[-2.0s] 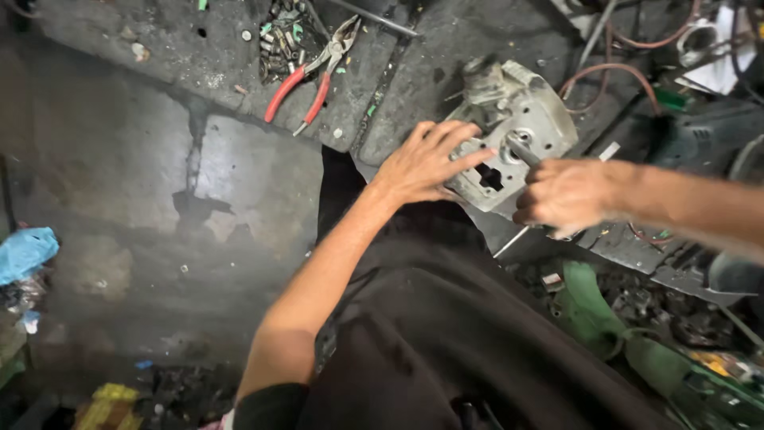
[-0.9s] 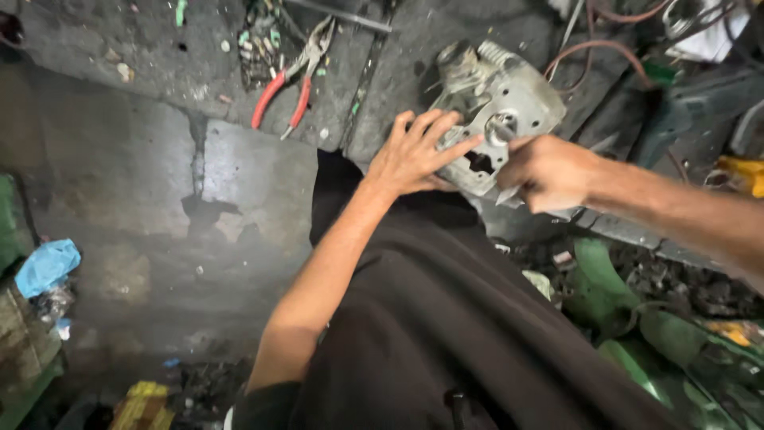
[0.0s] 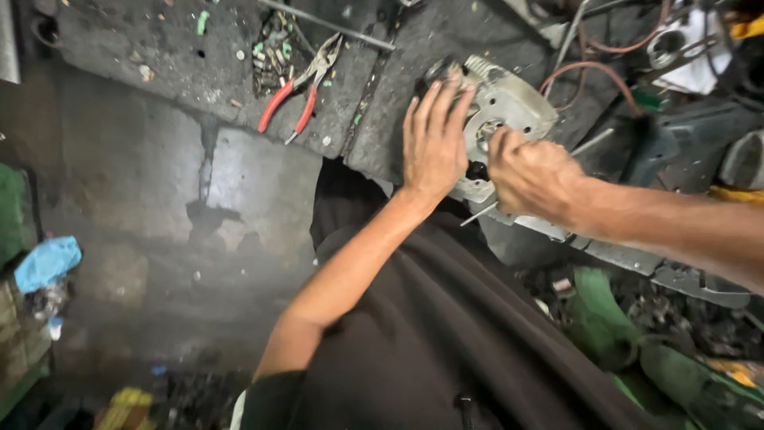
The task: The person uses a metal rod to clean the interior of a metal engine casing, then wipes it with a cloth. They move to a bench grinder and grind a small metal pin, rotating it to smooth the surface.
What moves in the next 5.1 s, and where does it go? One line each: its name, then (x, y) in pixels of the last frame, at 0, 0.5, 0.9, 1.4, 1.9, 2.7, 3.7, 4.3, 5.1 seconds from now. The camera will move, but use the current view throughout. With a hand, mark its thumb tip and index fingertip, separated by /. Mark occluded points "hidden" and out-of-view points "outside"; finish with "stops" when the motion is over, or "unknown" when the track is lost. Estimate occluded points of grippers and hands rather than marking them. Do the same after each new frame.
T-handle metal rod tool: (511, 158) (522, 161) (514, 160) (523, 166) (518, 156) (525, 158) (529, 161) (519, 162) (517, 155)
left hand: (457, 126)/(465, 90) (461, 123)/(469, 83) (462, 122)/(471, 86) (462, 137)/(486, 100) (461, 130)/(484, 93) (462, 131)/(482, 91) (466, 133)/(483, 107) stops
right hand: (511, 173)/(514, 136) (557, 135)/(564, 101) (515, 166)/(517, 135) (507, 164)/(513, 147) (532, 166)/(514, 127) (537, 149)/(545, 113) (516, 166)/(515, 141) (518, 182)/(520, 145) (527, 177)/(519, 131)

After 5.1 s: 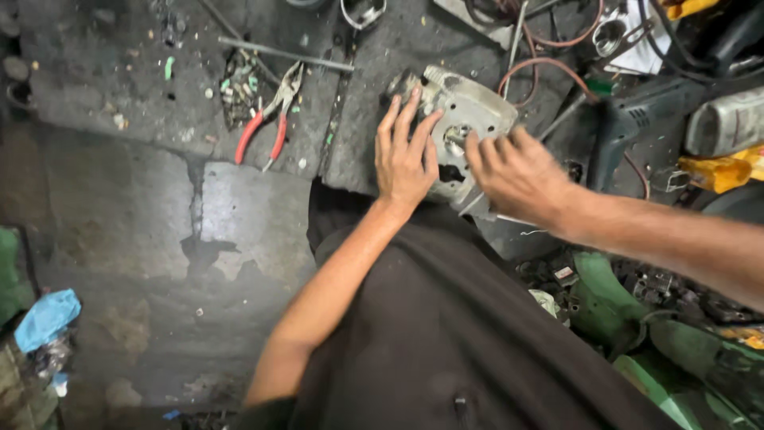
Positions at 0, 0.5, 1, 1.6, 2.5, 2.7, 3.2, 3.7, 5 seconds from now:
left hand: (427, 136)/(438, 110) (435, 140)/(441, 114) (427, 130)/(423, 105) (435, 135)/(431, 104) (441, 136)/(441, 115) (432, 131)/(434, 111) (436, 139)/(443, 124) (425, 133)/(428, 109) (429, 139)/(443, 106)
right hand: (494, 175)/(480, 132) (480, 164)/(493, 143) (491, 194)/(475, 127) (493, 164)/(485, 140) (481, 152)/(487, 134) (533, 143)/(552, 86) (479, 186)/(484, 143) (560, 157)/(575, 96) (483, 189)/(480, 138)

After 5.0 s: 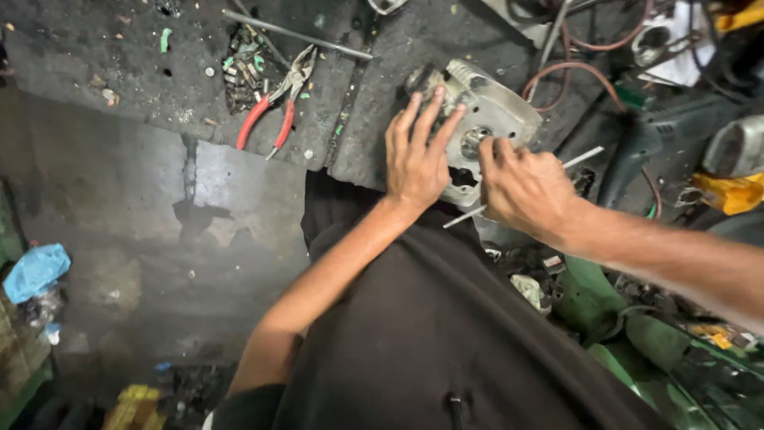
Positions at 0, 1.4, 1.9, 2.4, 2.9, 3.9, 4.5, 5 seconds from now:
left hand: (441, 137)/(460, 105) (450, 145)/(456, 108) (441, 136)/(447, 91) (451, 147)/(452, 112) (438, 130)/(441, 96) (442, 134)/(451, 104) (453, 138)/(465, 119) (446, 132)/(459, 120)
right hand: (491, 192)/(495, 139) (494, 200)/(517, 154) (519, 208)/(536, 133) (511, 194)/(510, 148) (542, 197)/(544, 137) (564, 161)/(593, 109) (493, 188)/(506, 158) (520, 202)/(533, 135)

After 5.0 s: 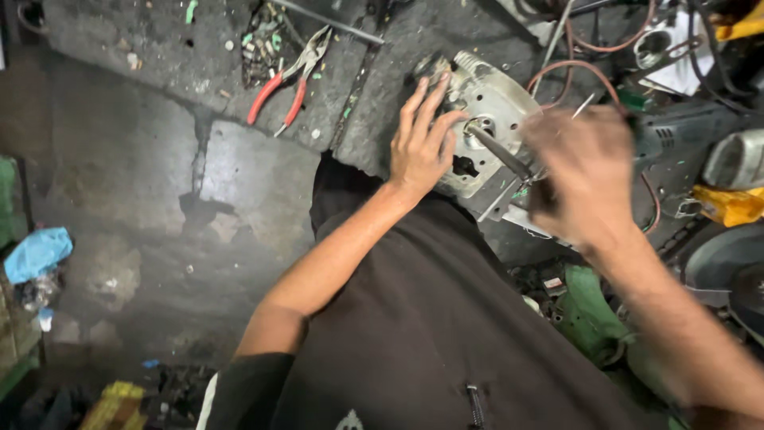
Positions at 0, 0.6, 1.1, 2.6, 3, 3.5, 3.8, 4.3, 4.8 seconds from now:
metal engine casing: (482, 125) (482, 125) (482, 125) (475, 114) (498, 208) (472, 222) (453, 170) (453, 129) (452, 131)
T-handle metal rod tool: (503, 154) (507, 159) (524, 185) (591, 108) stops
left hand: (448, 125)/(462, 112) (452, 129)/(457, 110) (444, 112)/(450, 96) (442, 180)/(437, 120) (431, 262)/(418, 174) (419, 279)/(386, 169) (420, 237)/(398, 147) (418, 181)/(429, 129) (374, 150)/(382, 133)
right hand: (517, 191)/(530, 121) (494, 137)/(486, 142) (548, 227)/(526, 168) (525, 79)/(532, 61) (581, 185)/(579, 168) (583, 159)/(564, 153) (533, 120)/(515, 110) (496, 91)/(495, 75) outside

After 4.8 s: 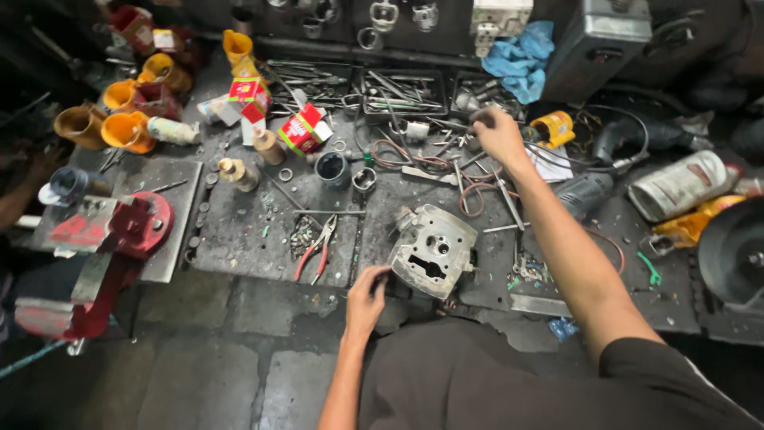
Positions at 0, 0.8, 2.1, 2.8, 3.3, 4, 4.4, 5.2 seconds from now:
pink cloth: hidden hidden hidden (389, 314) (416, 356) (488, 266) (431, 299) (473, 277)
left hand: (385, 282)/(386, 267) (366, 309)/(360, 308) (386, 285)/(382, 279) (398, 341)/(408, 309) (414, 373)/(419, 354) (449, 348)/(446, 326) (438, 327)/(430, 314) (433, 320)/(425, 312)
right hand: (475, 121)/(471, 115) (431, 230)/(434, 202) (455, 258)/(447, 245) (434, 258)/(430, 250) (445, 332)/(427, 311) (499, 247)/(493, 229) (435, 268)/(429, 257) (504, 229)/(479, 236)

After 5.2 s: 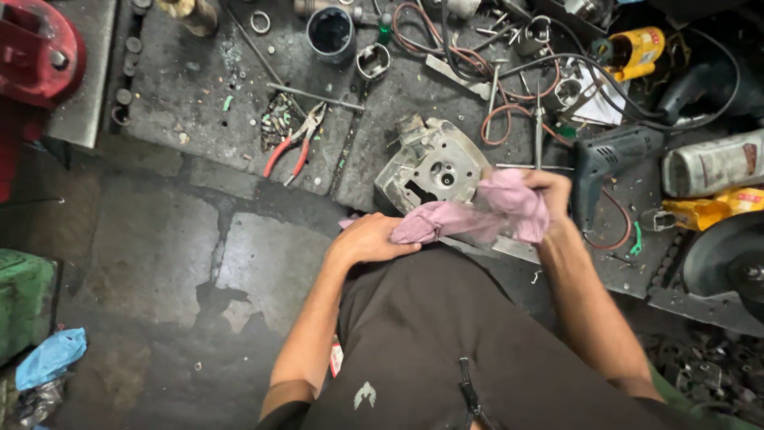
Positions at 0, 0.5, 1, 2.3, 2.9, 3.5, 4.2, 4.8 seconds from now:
metal engine casing: (432, 170) (432, 170) (432, 170) (432, 170) (432, 170) (432, 170) (437, 175) (440, 218)
pink cloth: (472, 215) (425, 229) (422, 232) (344, 268) (339, 216) hidden hidden hidden
left hand: (417, 250)/(409, 235) (433, 264)/(420, 250) (429, 273)/(416, 259) (329, 258)/(340, 245) (307, 195)/(331, 182) (358, 206)/(361, 215) (410, 226)/(411, 177) (356, 233)/(375, 173)
right hand: (526, 173)/(493, 169) (445, 203)/(445, 177) (436, 193)/(432, 178) (378, 316)/(367, 296) (436, 238)/(422, 228) (472, 181)/(481, 175) (478, 142)/(467, 142) (510, 179)/(495, 190)

